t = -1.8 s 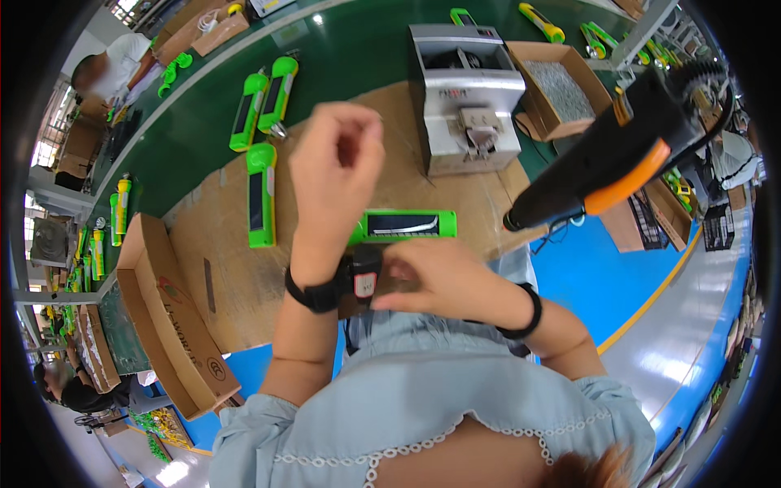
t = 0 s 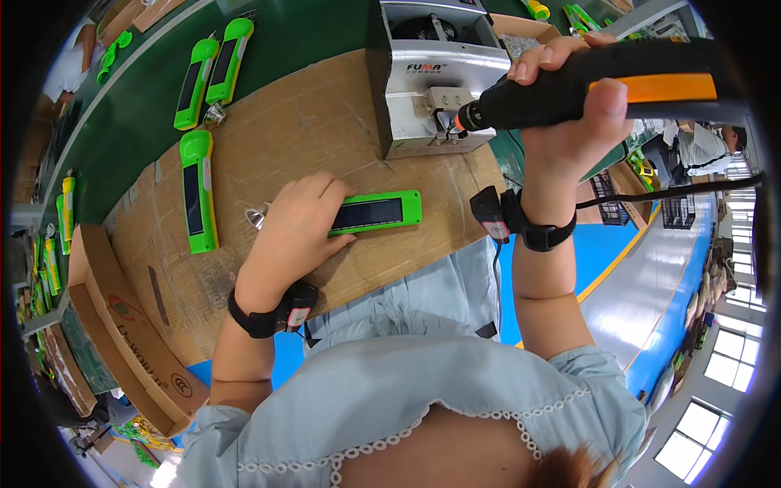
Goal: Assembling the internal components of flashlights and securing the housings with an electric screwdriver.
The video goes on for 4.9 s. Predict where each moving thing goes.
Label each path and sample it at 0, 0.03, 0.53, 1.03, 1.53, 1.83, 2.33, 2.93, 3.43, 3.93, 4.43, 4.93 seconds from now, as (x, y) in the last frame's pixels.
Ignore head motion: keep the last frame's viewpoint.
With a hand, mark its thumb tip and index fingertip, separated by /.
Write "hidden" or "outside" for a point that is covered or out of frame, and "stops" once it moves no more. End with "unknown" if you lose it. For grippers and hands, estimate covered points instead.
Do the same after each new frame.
black and orange electric screwdriver: (598, 85) (597, 82) (574, 130) (543, 133) (506, 129) (608, 140) (563, 115) (636, 100) (608, 66) (554, 41) (589, 148) (605, 179)
green solar flashlight: (356, 213) (356, 214) (356, 210) (353, 209) (354, 209) (355, 204) (356, 217) (356, 217) (356, 217) (365, 206) (375, 203) (388, 204)
green solar flashlight: (229, 61) (229, 61) (229, 61) (229, 61) (229, 61) (229, 61) (245, 38) (164, 194) (172, 220) stops
green solar flashlight: (195, 84) (195, 84) (195, 84) (195, 84) (195, 84) (195, 84) (210, 52) (133, 235) (151, 258) stops
left hand: (346, 236)/(350, 197) (347, 236)/(350, 198) (349, 228)/(350, 195) (351, 226)/(350, 192) (354, 231)/(353, 194) (354, 227)/(349, 182) (250, 73)/(218, 67) (182, 230)/(149, 236) (269, 256)/(258, 201) (321, 213)/(321, 180) (321, 215)/(322, 181) (332, 216)/(336, 181)
right hand: (628, 106)/(588, 34) (618, 96)/(581, 31) (615, 166)/(539, 62) (519, 170)/(508, 92) (441, 165)/(456, 112) (604, 192)/(576, 95) (533, 152)/(541, 88) (642, 114)/(622, 58) (595, 57)/(585, 23) (526, 27)/(526, 11) (578, 177)/(569, 99) (581, 248)/(545, 113)

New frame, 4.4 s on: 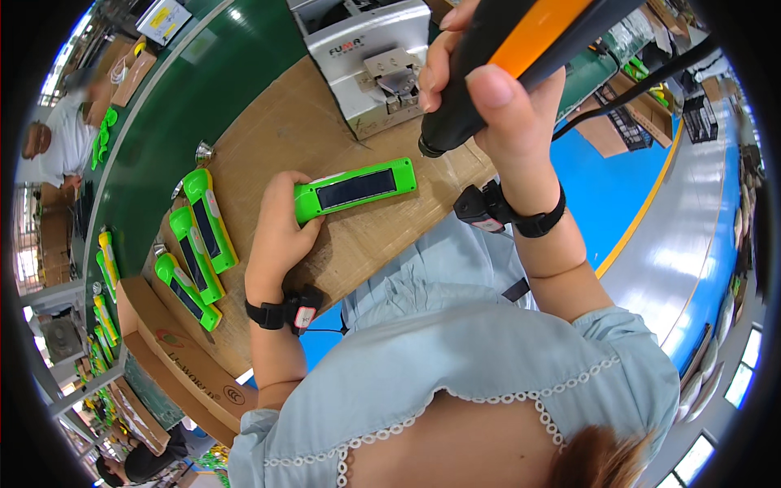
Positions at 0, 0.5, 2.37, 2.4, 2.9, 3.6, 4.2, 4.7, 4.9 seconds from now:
black and orange electric screwdriver: (512, 55) (536, 79) (313, 83) (312, 87) (320, 95) (338, 90) outside outside (458, 9)
green solar flashlight: (351, 190) (363, 188) (364, 183) (364, 185) (368, 186) (372, 200) (375, 194) (365, 182) (363, 183)
left hand: (319, 216)/(308, 185) (329, 214)/(320, 181) (374, 197)/(337, 163) (373, 197)/(336, 164) (369, 206)/(340, 172) (367, 219)/(344, 182) (364, 220)/(348, 187) (357, 213)/(334, 180) (357, 212)/(333, 179)
right hand: (473, 85)/(461, 16) (490, 159)/(432, 42) (290, 144)/(293, 90) (290, 146)/(293, 92) (299, 161)/(295, 73) (307, 173)/(300, 104) outside outside outside

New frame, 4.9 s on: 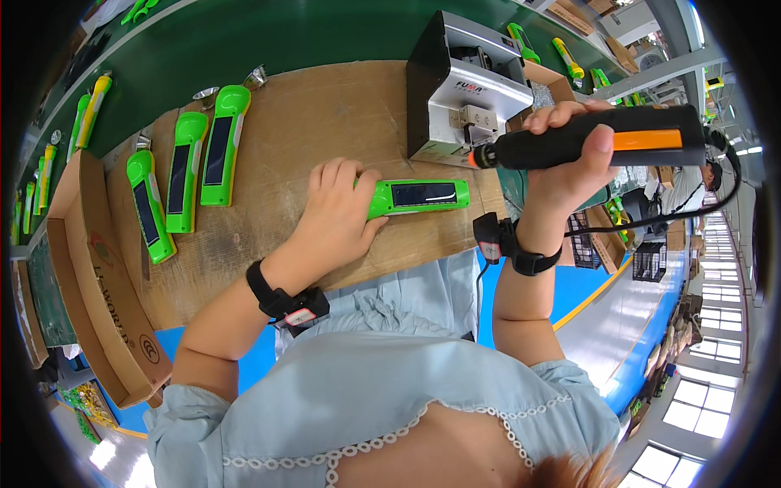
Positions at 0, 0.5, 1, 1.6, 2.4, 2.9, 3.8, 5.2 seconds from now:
black and orange electric screwdriver: (592, 138) (597, 135) (643, 189) (579, 100) (576, 130) (534, 191) (512, 181) (636, 166)
green solar flashlight: (409, 196) (411, 197) (428, 200) (428, 200) (413, 198) (392, 197) (383, 200) (411, 3)
left hand: (379, 218)/(380, 178) (389, 211)/(391, 172) (447, 155)/(447, 148) (403, 178)/(386, 137) (387, 218)/(386, 183) (389, 216)/(386, 183) (390, 216)/(386, 186) (248, 143)/(240, 128)
right hand: (602, 127)/(587, 100) (608, 121)/(592, 99) (683, 220)/(650, 144) (550, 80)/(550, 75) (583, 116)/(561, 95) (529, 218)/(519, 136) (454, 199)/(477, 139) (624, 155)/(623, 133)

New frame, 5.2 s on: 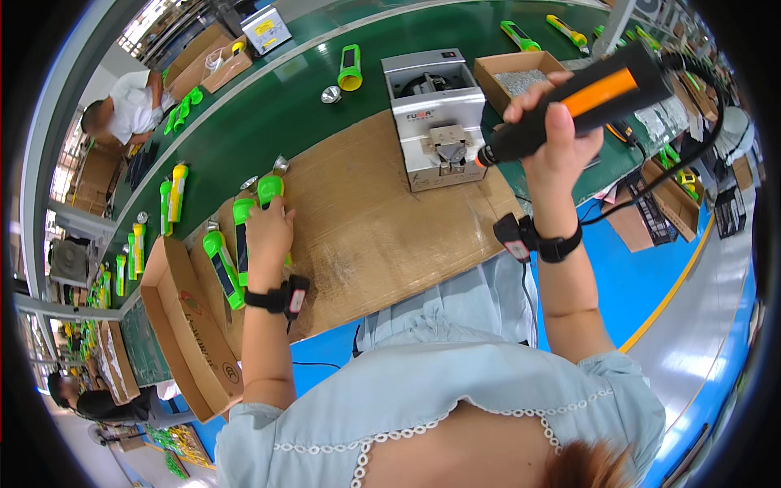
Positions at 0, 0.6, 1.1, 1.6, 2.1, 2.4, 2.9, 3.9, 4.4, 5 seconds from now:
black and orange electric screwdriver: (576, 105) (499, 73) (502, 119) (500, 117) (487, 110) (469, 117) (469, 120) (500, 124) (502, 165) (512, 159)
green solar flashlight: (275, 213) (393, 223) (394, 231) (395, 229) (396, 231) (395, 228) (393, 224) stops
left hand: (289, 213)/(282, 203) (387, 245)/(376, 216) (385, 254)/(379, 224) (387, 253)/(379, 224) (385, 257)/(382, 225) (386, 253)/(380, 221) stops
right hand: (545, 103)/(550, 79) (451, 84)/(469, 65) (458, 134)/(471, 104) (456, 128)/(470, 102) (443, 131)/(455, 105) (426, 139)/(441, 118) (426, 150)/(443, 123) (490, 127)/(489, 98) (480, 186)/(488, 141) (502, 180)/(512, 119)

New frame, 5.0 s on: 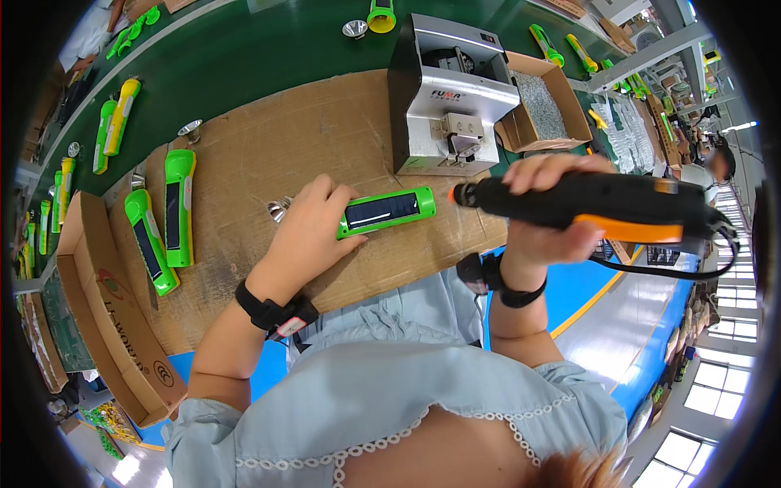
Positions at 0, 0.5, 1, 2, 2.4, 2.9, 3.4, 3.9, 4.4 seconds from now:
black and orange electric screwdriver: (586, 205) (583, 111) (517, 152) (437, 107) (620, 180) (585, 114) (503, 229) (486, 221) (505, 227)
green solar flashlight: (376, 213) (383, 220) (384, 223) (369, 225) (388, 223) (386, 225) (368, 224) (361, 227) (374, 227)
right hand: (583, 232)/(587, 157) (561, 93)/(562, 76) (502, 178)/(487, 104) (352, 154)/(371, 114) (656, 222)/(611, 122) (559, 95)/(556, 82) (511, 282)/(483, 165) (469, 259)/(469, 164) (475, 238)/(497, 168)

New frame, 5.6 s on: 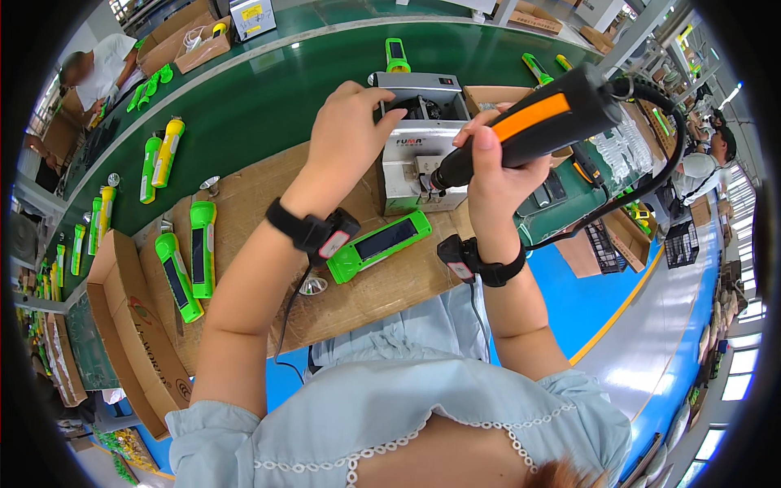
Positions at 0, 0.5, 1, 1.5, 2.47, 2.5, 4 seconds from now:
black and orange electric screwdriver: (527, 129) (489, 196) (444, 253) (434, 264) (549, 207) (551, 202) (487, 167)
green solar flashlight: (379, 245) (371, 246) (369, 251) (362, 251) (347, 88) stops
green solar flashlight: (203, 249) (203, 249) (203, 249) (203, 249) (203, 240) (204, 239) (362, 254)
left hand: (397, 118)/(385, 105) (364, 279)/(349, 246) (364, 282)/(354, 251) (365, 281)/(351, 252) (231, 227)/(215, 215) (229, 233)/(215, 221) (349, 275)/(339, 243)
right hand: (482, 124)/(503, 108) (488, 219)/(472, 159) (443, 327)/(437, 215) (372, 306)/(386, 238) (529, 220)/(531, 170) (535, 216)/(535, 166) (450, 181)/(461, 153)

